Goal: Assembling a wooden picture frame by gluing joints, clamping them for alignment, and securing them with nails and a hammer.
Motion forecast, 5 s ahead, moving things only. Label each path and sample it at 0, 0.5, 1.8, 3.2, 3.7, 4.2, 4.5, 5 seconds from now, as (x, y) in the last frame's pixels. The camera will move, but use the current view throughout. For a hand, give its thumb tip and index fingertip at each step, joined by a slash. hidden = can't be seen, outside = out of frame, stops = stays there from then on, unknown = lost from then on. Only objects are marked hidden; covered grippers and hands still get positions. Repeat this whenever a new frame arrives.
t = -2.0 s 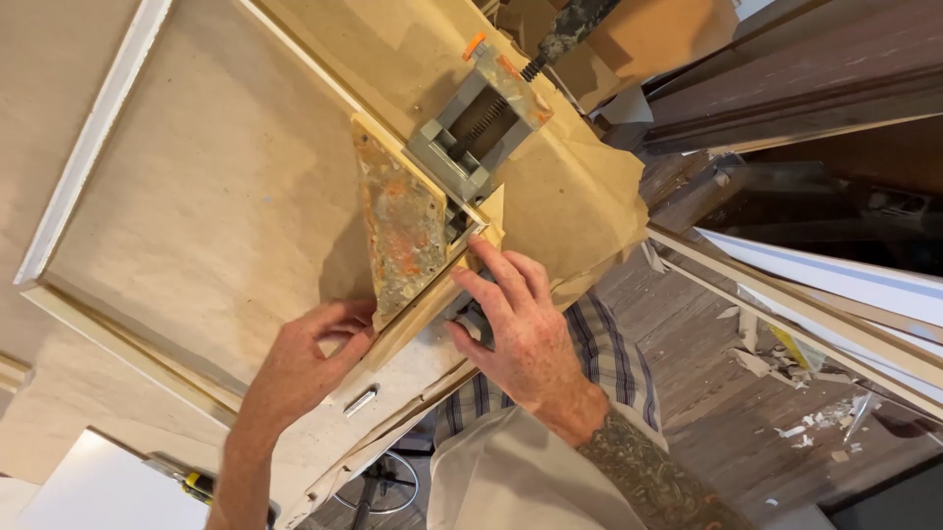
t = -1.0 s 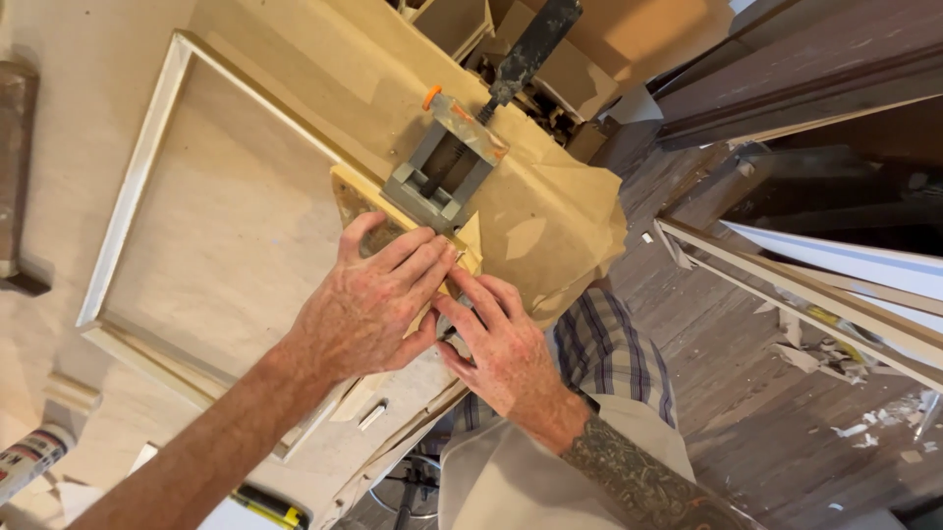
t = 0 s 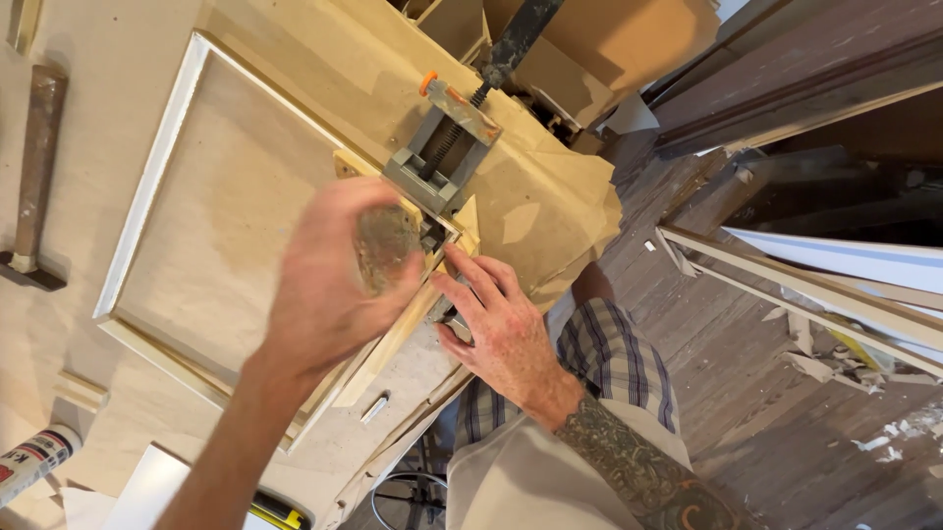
black clamp screw handle: hidden hidden hidden (571, 382) (562, 376) (545, 364) (544, 363) (546, 371)
white wooden picture frame: (277, 243) (278, 244) (282, 243) (268, 240) (266, 236) (262, 231) (263, 224) (262, 223)
mitered pine spacer strip: (401, 324) (402, 327) (400, 331) (408, 316) (413, 317) (433, 297) (445, 294) (438, 299)
left hand: (415, 250)/(397, 197) (389, 416)/(401, 423) (426, 297)/(450, 243) (425, 316)/(447, 249) (422, 314)/(444, 249) (426, 309)/(447, 250) (428, 312)/(452, 247) (429, 304)/(454, 245)
right hand: (439, 322)/(437, 278) (445, 319)/(439, 280) (442, 319)/(443, 274) (570, 401)/(575, 369) (568, 381)/(559, 362) (528, 379)/(554, 392) (532, 385)/(560, 392) (532, 389)/(560, 385)

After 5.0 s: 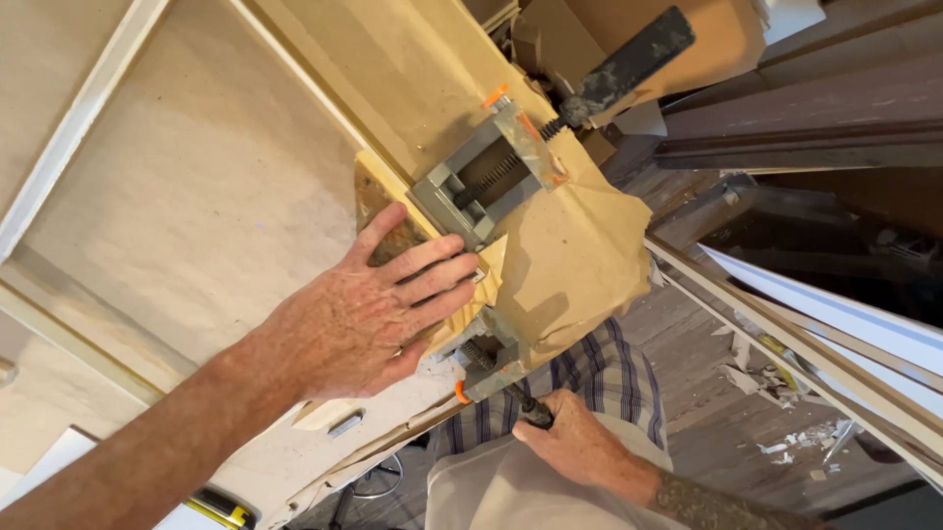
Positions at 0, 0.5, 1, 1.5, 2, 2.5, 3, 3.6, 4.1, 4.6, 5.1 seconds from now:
black clamp screw handle: (536, 412) (534, 412) (548, 434) stops
mitered pine spacer strip: (439, 336) (401, 341) stops
left hand: (435, 354)/(472, 288) (431, 349)/(471, 287) (425, 357)/(466, 287) (431, 361)/(468, 288) (425, 362)/(462, 292) outside outside outside outside outside outside
right hand: (519, 428)/(552, 434) (515, 434)/(552, 461) (504, 369)/(528, 264) (521, 356)/(554, 252) (520, 302)/(548, 247) outside outside outside outside outside outside

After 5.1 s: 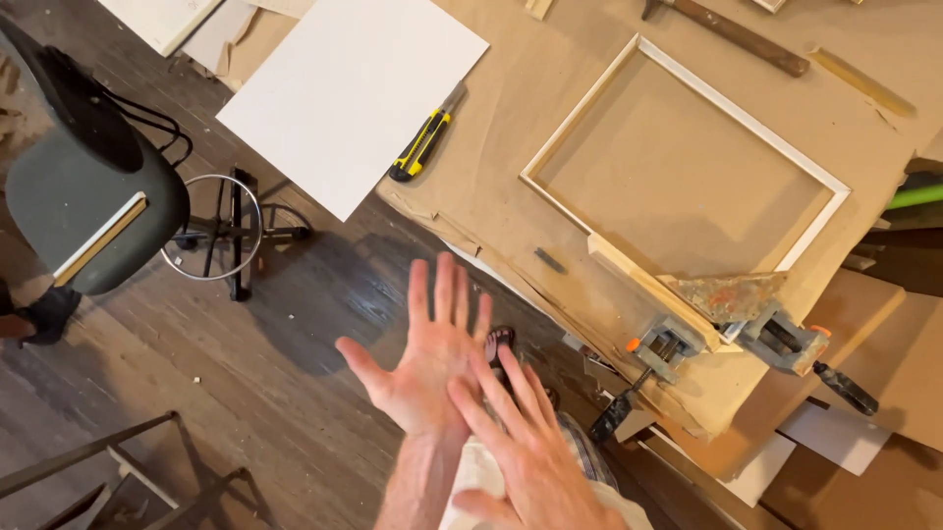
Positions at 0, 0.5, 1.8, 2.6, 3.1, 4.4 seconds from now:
gray strip of nails: (550, 261) (550, 261) (550, 261) (555, 265) (556, 276) (597, 312)
left hand: (349, 344)/(432, 260) (352, 325)/(423, 249) (306, 329)/(366, 220) (544, 273)/(560, 259) (569, 283)/(571, 275) (604, 324)/(602, 324)
right hand: (445, 470)/(457, 362) (595, 383)/(512, 369) (460, 408)/(479, 338) (576, 415)/(566, 446) (594, 360)/(585, 347) (611, 316)/(615, 301)

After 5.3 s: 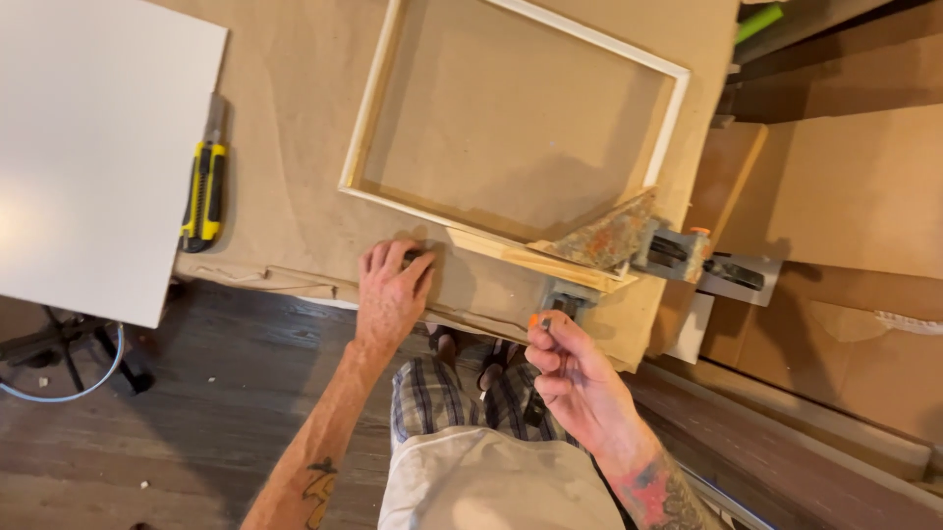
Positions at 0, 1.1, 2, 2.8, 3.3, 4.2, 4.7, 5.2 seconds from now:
small thin nail: (545, 324) (656, 343) (621, 270) (621, 267) (620, 266) (621, 266) hidden hidden
left hand: (435, 272)/(432, 251) (659, 344)/(654, 345) (612, 283)/(611, 269) (613, 270)/(614, 277) (615, 271)/(614, 276) (616, 269)/(615, 276) (622, 273)/(622, 270) (626, 286)/(627, 271)
right hand: (557, 322)/(547, 329) (662, 342)/(654, 334) (631, 267)/(626, 262) (629, 266)/(625, 262) (629, 266)/(625, 262) (630, 267)/(626, 263) (654, 93)/(652, 79) outside

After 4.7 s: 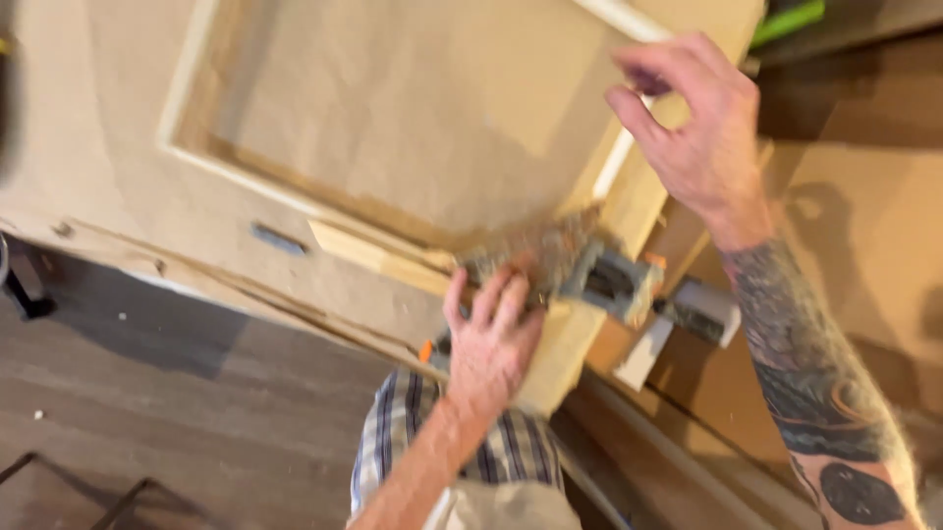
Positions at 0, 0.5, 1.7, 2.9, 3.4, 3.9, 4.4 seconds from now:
wooden-handled hammer: hidden hidden (596, 383) (600, 394) (679, 423) (662, 440) (626, 393)
left hand: (537, 318)/(539, 314) (547, 329)/(549, 312) (534, 320)/(531, 325) (527, 317)/(524, 332) (543, 341)/(542, 299) (549, 337)/(558, 258) (535, 334)/(546, 262)
right hand: (616, 82)/(615, 61) outside (624, 485)/(633, 431) (620, 490)/(633, 437) outside/(689, 481) outside/(654, 507) (626, 490)/(627, 462)

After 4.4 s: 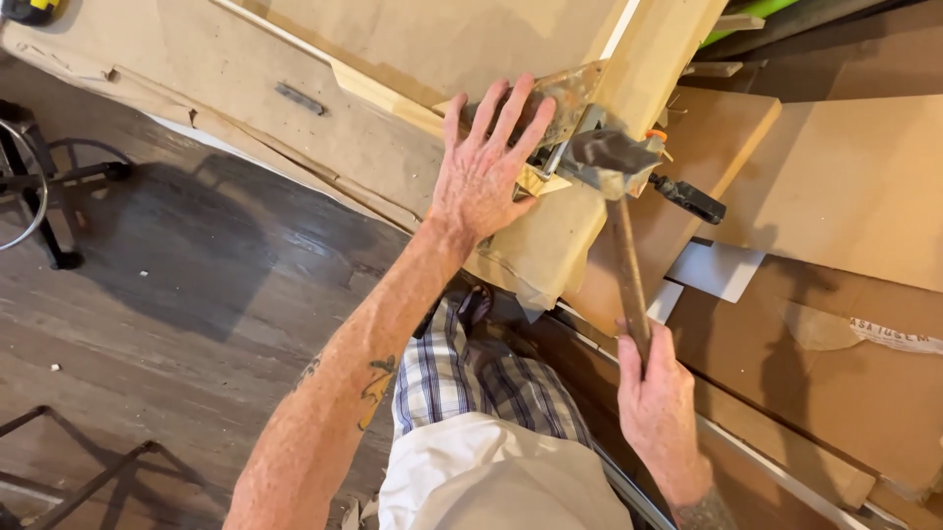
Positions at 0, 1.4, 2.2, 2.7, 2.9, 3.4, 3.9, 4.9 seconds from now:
wooden-handled hammer: (626, 250) (659, 255) (590, 250) (680, 254) (605, 246) (673, 263) outside outside
left hand: (539, 204)/(551, 101) (536, 206)/(550, 103) (530, 199)/(549, 98) (532, 201)/(547, 100) (529, 196)/(548, 100) (535, 203)/(551, 97) (531, 220)/(525, 174) (477, 284)/(448, 305)
right hand: (624, 342)/(626, 325) (647, 351)/(639, 335) (603, 333)/(603, 328) (651, 345)/(646, 334) (617, 332)/(613, 323) (673, 347)/(660, 341) outside (656, 212)/(664, 227)

